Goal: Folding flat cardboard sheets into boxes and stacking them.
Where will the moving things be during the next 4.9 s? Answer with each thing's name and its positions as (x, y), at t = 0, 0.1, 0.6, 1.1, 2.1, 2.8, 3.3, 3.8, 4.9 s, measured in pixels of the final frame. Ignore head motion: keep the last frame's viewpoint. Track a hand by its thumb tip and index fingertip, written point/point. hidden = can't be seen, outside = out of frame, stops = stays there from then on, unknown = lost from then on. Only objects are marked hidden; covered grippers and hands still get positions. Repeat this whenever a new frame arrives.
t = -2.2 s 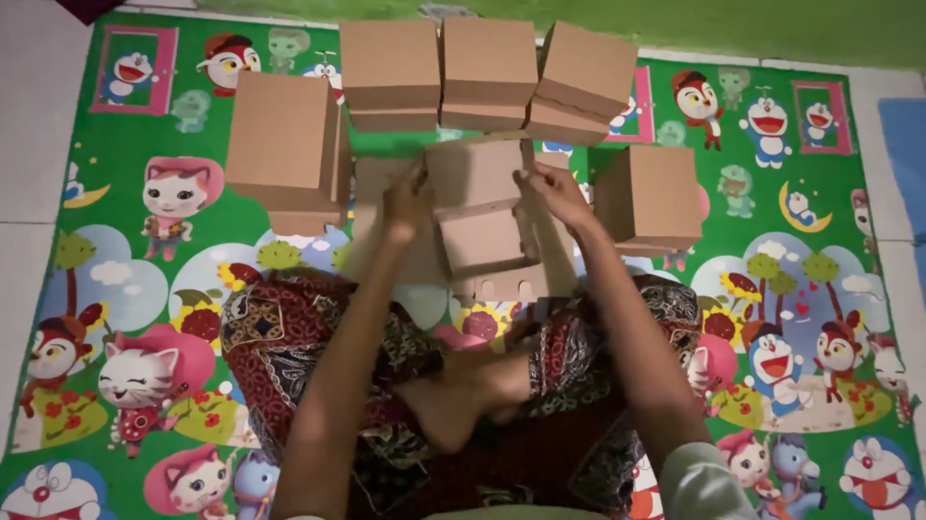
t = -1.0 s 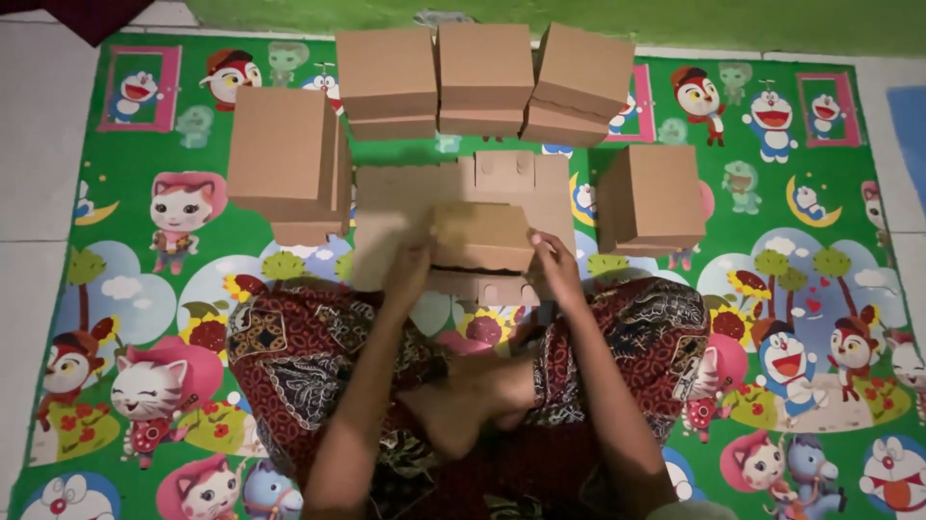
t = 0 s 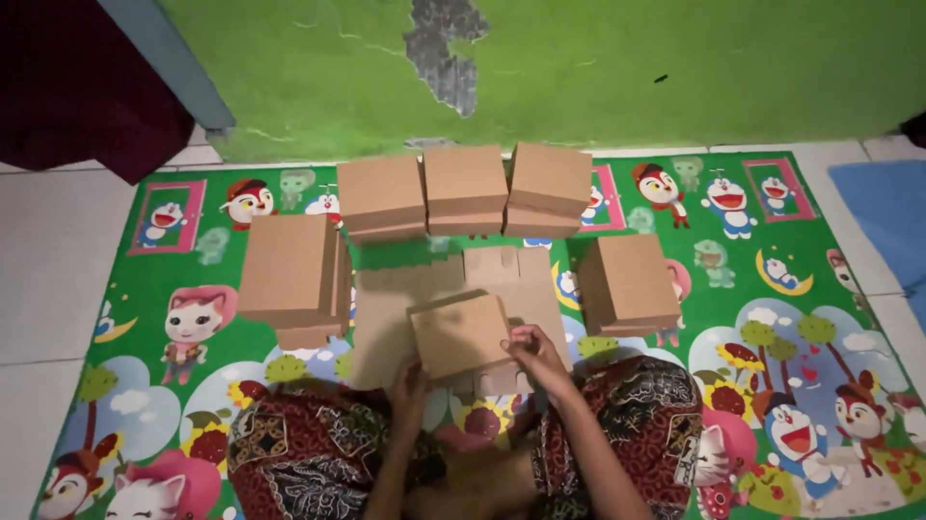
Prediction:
left hand: (424, 371)/(424, 359) (424, 371)/(421, 361) (422, 373)/(420, 358) (423, 370)/(422, 364) (427, 378)/(423, 361) (428, 381)/(425, 371) (406, 377)/(413, 374) (407, 381)/(413, 371) (418, 384)/(412, 367)
right hand: (506, 345)/(510, 335) (506, 344)/(508, 337) (502, 340)/(513, 360) (510, 343)/(506, 352) (513, 346)/(504, 340) (505, 342)/(507, 343) (509, 345)/(502, 342) (515, 335)/(498, 332) (497, 357)/(500, 349)

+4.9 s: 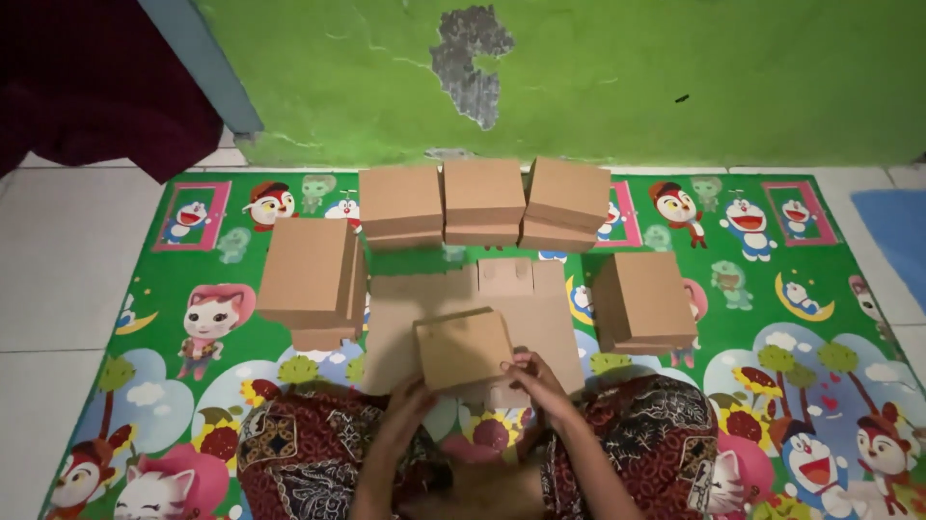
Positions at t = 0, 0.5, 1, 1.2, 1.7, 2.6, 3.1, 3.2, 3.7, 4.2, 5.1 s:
brown cardboard box with a small dark spot: (463, 348) (457, 363) (459, 373) (461, 373) (464, 366) (464, 366) (466, 368) (502, 357) (702, 295) (678, 286) (677, 285)
left hand: (426, 394)/(421, 377) (427, 397)/(412, 370) (424, 402)/(417, 383) (426, 401)/(419, 378) (436, 380)/(423, 363) (449, 274)/(433, 247) (429, 390)/(421, 380) (412, 377)/(424, 386) (414, 388)/(444, 401) (399, 383)/(437, 392) (417, 390)/(438, 394)
right hand: (506, 370)/(510, 362) (503, 389)/(509, 379) (561, 244)/(573, 219) (540, 243)/(546, 226) (553, 248)/(548, 209) (501, 274)/(510, 221) (506, 391)/(520, 369) (539, 381)/(554, 354) (704, 312)/(695, 336) (680, 306)/(679, 334) (682, 322)/(753, 343)

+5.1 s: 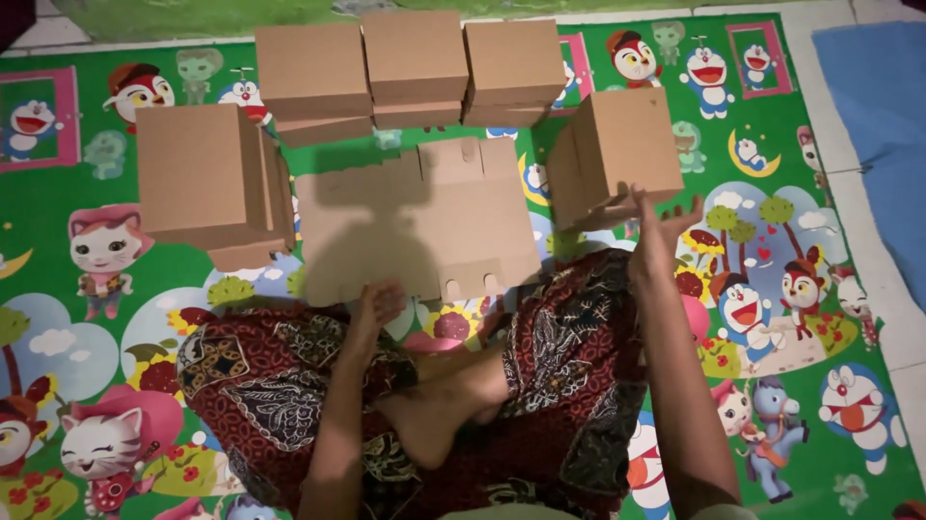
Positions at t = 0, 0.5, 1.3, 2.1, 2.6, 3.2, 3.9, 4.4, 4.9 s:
brown cardboard box with a small dark spot: (629, 149) (626, 141) (648, 127) (647, 177) (630, 178) (626, 148) stops
brown cardboard box: (574, 173) (574, 173) (574, 173) (574, 173) (574, 173) (751, 56) (746, 89) (668, 132) (655, 118)
left hand: (373, 282)/(396, 284) (501, 253)/(501, 238) (614, 212)/(558, 111) (550, 161)/(553, 172) (601, 208)/(565, 170) unknown
right hand: (633, 186)/(697, 202) (649, 158)/(674, 171) (672, 186)/(627, 177) (688, 191)/(671, 209) (680, 176)/(679, 189) (706, 141)/(740, 111) (728, 188)/(740, 178) (700, 208)/(723, 162) (662, 151)/(668, 154)

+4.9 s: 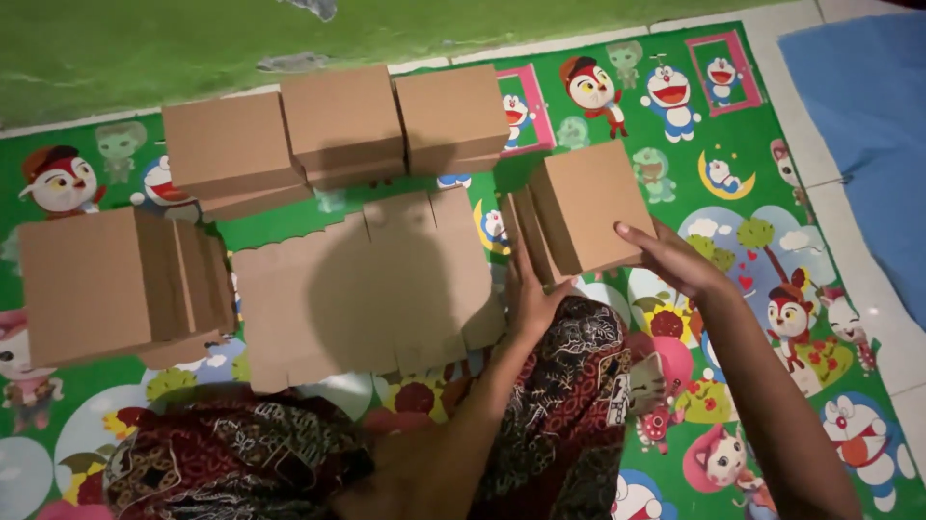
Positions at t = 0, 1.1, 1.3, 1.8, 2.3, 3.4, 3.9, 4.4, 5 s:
flat die-cut cardboard sheet: (365, 289) (365, 289) (365, 289) (365, 289) (339, 287) (343, 292) (353, 289) (352, 315) (349, 291)
left hand: (577, 279)/(519, 231) (448, 294)/(444, 269) (308, 322)/(293, 309) (286, 335)/(245, 327) (268, 337)/(246, 322) (261, 350)/(249, 323) (258, 346)/(269, 354) (242, 376)/(241, 344) (308, 355)/(261, 316)
right hand: (612, 221)/(624, 209) (666, 236)/(711, 207) (472, 348)/(453, 300) (439, 301)/(465, 249) (423, 304)/(429, 267) (443, 294)/(434, 260) (464, 273)/(472, 237) (466, 291)/(469, 248) (403, 286)/(397, 263)

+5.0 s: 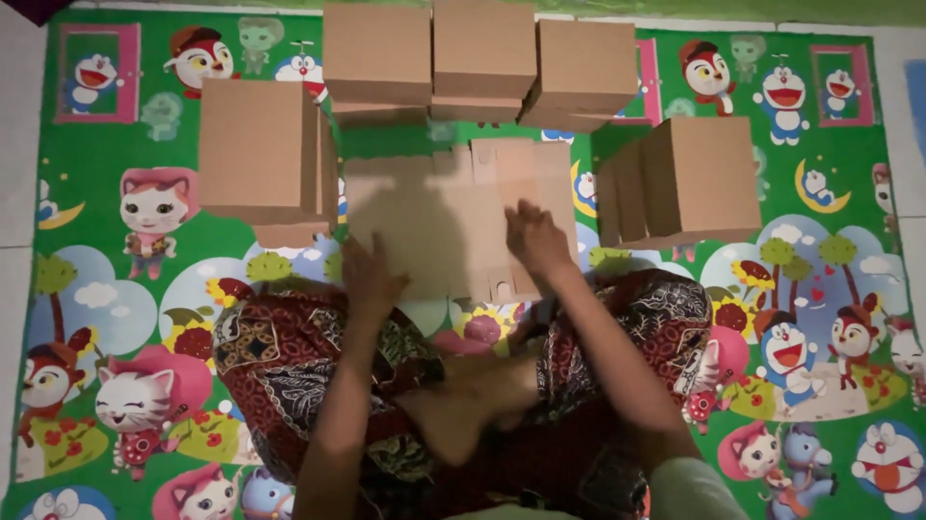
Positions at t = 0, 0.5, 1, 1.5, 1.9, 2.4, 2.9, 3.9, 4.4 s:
left hand: (407, 277)/(373, 232) (415, 274)/(376, 233) (413, 276)/(363, 233) (447, 286)/(442, 245) (443, 287)/(427, 231) (407, 273)/(382, 258) (400, 280)/(366, 251) (375, 286)/(371, 233) (404, 271)/(389, 243)
right hand: (509, 231)/(504, 210) (519, 230)/(524, 199) (483, 236)/(482, 193) (443, 288)/(451, 257) (438, 247)/(431, 227) (419, 239)/(436, 200) (506, 238)/(520, 196) (513, 262)/(531, 218) (511, 265)/(535, 215)

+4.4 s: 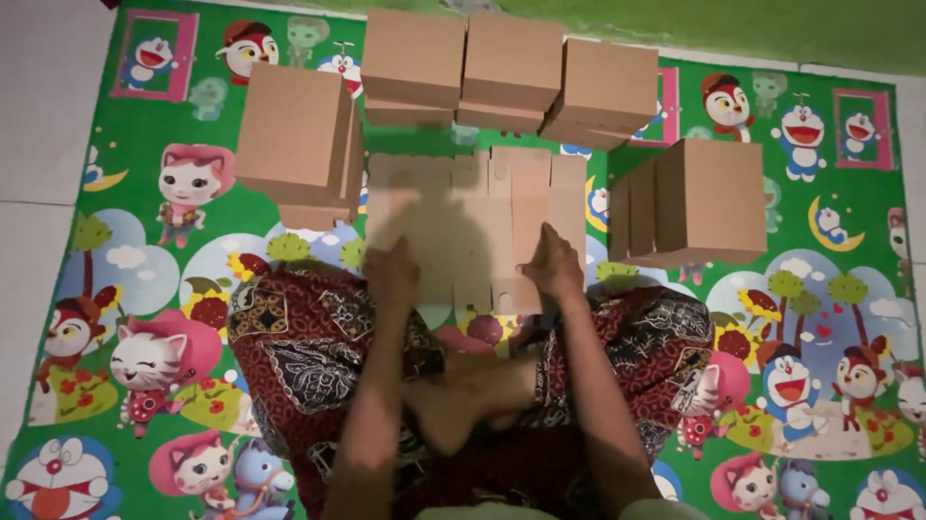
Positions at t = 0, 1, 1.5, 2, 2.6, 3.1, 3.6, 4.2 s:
flat die-cut cardboard sheet: (472, 231) (497, 226) (503, 234) (499, 236) (488, 227) (464, 223) stops
left hand: (414, 267)/(403, 239) (522, 274)/(478, 230) (478, 291)/(481, 216) (479, 316)/(461, 261) (475, 299)/(458, 257) (428, 261)/(438, 275) (434, 228)/(462, 235) (471, 259)/(462, 246)
right hand: (518, 270)/(545, 226) (523, 274)/(522, 226) (510, 292)/(509, 229) (514, 305)/(535, 236) (582, 274)/(591, 247) (544, 288)/(567, 267) (546, 262)/(538, 281) (500, 284)/(511, 249)

